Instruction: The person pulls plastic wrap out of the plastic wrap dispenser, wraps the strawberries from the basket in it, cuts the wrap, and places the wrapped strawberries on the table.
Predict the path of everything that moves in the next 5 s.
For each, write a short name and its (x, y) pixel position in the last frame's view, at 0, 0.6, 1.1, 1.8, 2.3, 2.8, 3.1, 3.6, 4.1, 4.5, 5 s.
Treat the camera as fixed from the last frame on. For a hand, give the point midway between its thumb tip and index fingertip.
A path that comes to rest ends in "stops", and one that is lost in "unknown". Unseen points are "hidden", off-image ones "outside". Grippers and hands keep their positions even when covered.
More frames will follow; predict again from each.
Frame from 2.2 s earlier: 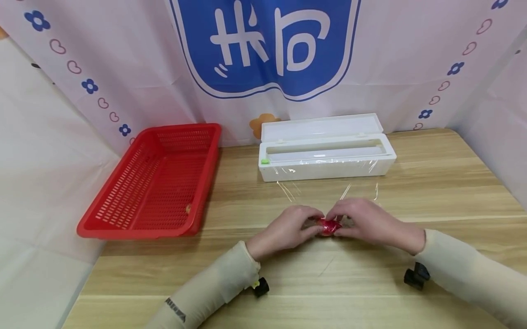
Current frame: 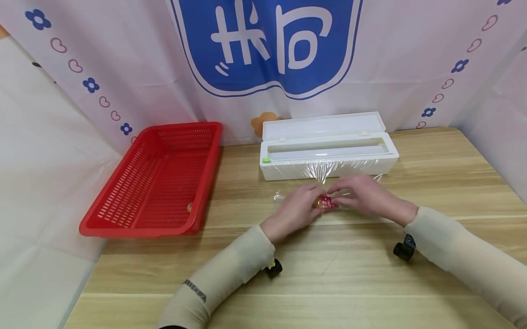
green slide cutter: (267, 160) (267, 160) (267, 160) (267, 160) (267, 160) (267, 160) (267, 160) (264, 160) (271, 160) (276, 160) (283, 159)
left hand: (317, 204) (317, 201) (300, 189) (268, 169) (267, 171) (265, 171) (264, 171) (263, 172) stops
right hand: (322, 199) (316, 202) (316, 203) (316, 203) (316, 203) (312, 194) (286, 177) (258, 160) (255, 162) (260, 162) (276, 161)

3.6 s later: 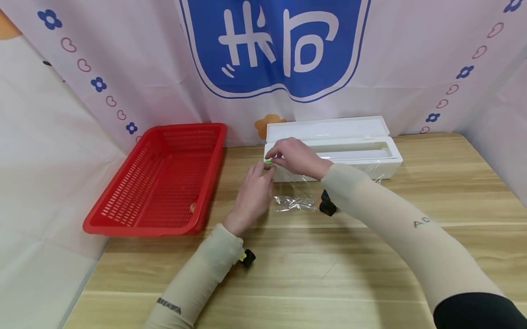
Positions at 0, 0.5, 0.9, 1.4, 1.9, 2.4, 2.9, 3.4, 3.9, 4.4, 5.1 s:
clear plastic wrap sheet: (303, 196) (303, 196) (303, 196) (303, 196) (303, 196) (303, 196) (303, 196) (303, 196) (303, 196) (326, 194) (331, 203)
green slide cutter: (268, 162) (275, 161) (280, 161) (287, 161) (329, 159) (369, 157) (392, 155) (395, 155) stops
right hand: (262, 161) (259, 163) (264, 164) (280, 163) (321, 161) (360, 158) (384, 158) (388, 158) (359, 168) (324, 204) (321, 214)

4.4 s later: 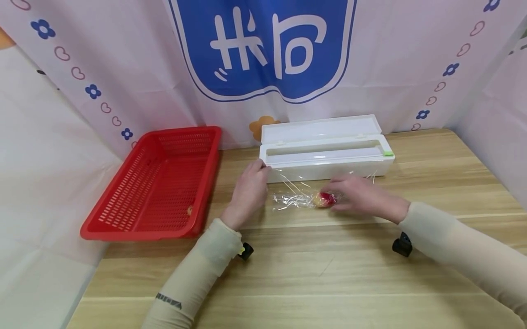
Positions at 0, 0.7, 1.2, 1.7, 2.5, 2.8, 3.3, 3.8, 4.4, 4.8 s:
red and yellow strawberry: (324, 199) (324, 210) (322, 221) (322, 226) (321, 226) (321, 226) (320, 223) (318, 220) (316, 217) (316, 213)
clear plastic wrap sheet: (315, 191) (319, 198) (320, 205) (322, 208) (320, 212) stops
left hand: (258, 175) (264, 175) (297, 214) (310, 230) (310, 227) (311, 226) (309, 221) (308, 222) (307, 217) (306, 212)
right hand: (318, 202) (315, 212) (315, 223) (315, 226) (317, 227) (316, 224) (317, 222) (315, 217) (314, 217) (312, 213)

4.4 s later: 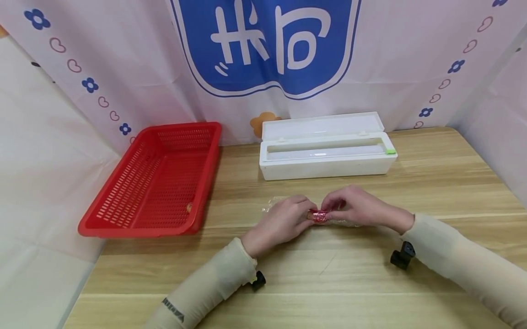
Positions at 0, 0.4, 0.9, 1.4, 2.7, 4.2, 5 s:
red and yellow strawberry: (318, 216) (318, 212) (317, 211) (315, 210) (309, 199) (304, 201) (303, 201)
clear plastic wrap sheet: (318, 214) (318, 211) (319, 210) (319, 209) (316, 200) (323, 214) (321, 215)
left hand: (308, 216) (307, 210) (305, 212) (302, 210) (295, 199) (300, 196) (297, 194)
right hand: (315, 216) (313, 211) (310, 212) (307, 212) (302, 200) (305, 189) (305, 196)

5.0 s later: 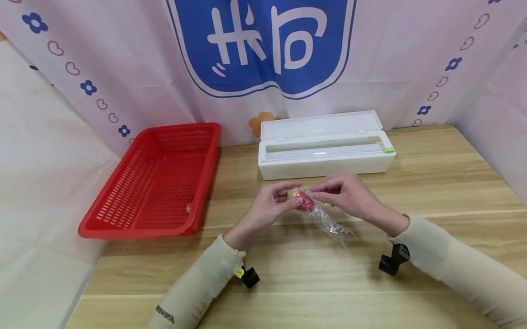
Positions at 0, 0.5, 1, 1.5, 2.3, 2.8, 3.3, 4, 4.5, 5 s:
clear plastic wrap sheet: (319, 214) (316, 215) (316, 216) (317, 219) (317, 222) (314, 223) (315, 224) (311, 214) (312, 209) (312, 206)
left hand: (296, 194) (293, 196) (293, 191) (297, 193) (300, 200) (297, 197) (296, 195) (301, 210) (303, 204) (310, 207)
right hand: (303, 195) (299, 200) (298, 201) (299, 202) (301, 206) (314, 202) (302, 214) (301, 209) (302, 199) (303, 199)

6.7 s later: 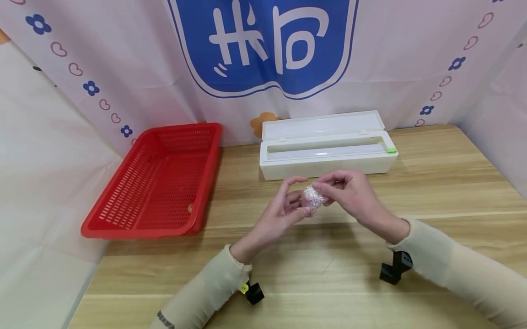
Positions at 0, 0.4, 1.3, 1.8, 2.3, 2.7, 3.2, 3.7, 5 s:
red and yellow strawberry: (311, 198) (310, 198) (307, 195) stops
clear plastic wrap sheet: (313, 197) (311, 197) (307, 194) (304, 192) (304, 190) (302, 192) (306, 190) (304, 192) (302, 196)
left hand: (302, 194) (303, 195) (297, 183) (294, 183) (302, 188) (300, 190) (297, 185) (297, 183) (299, 193)

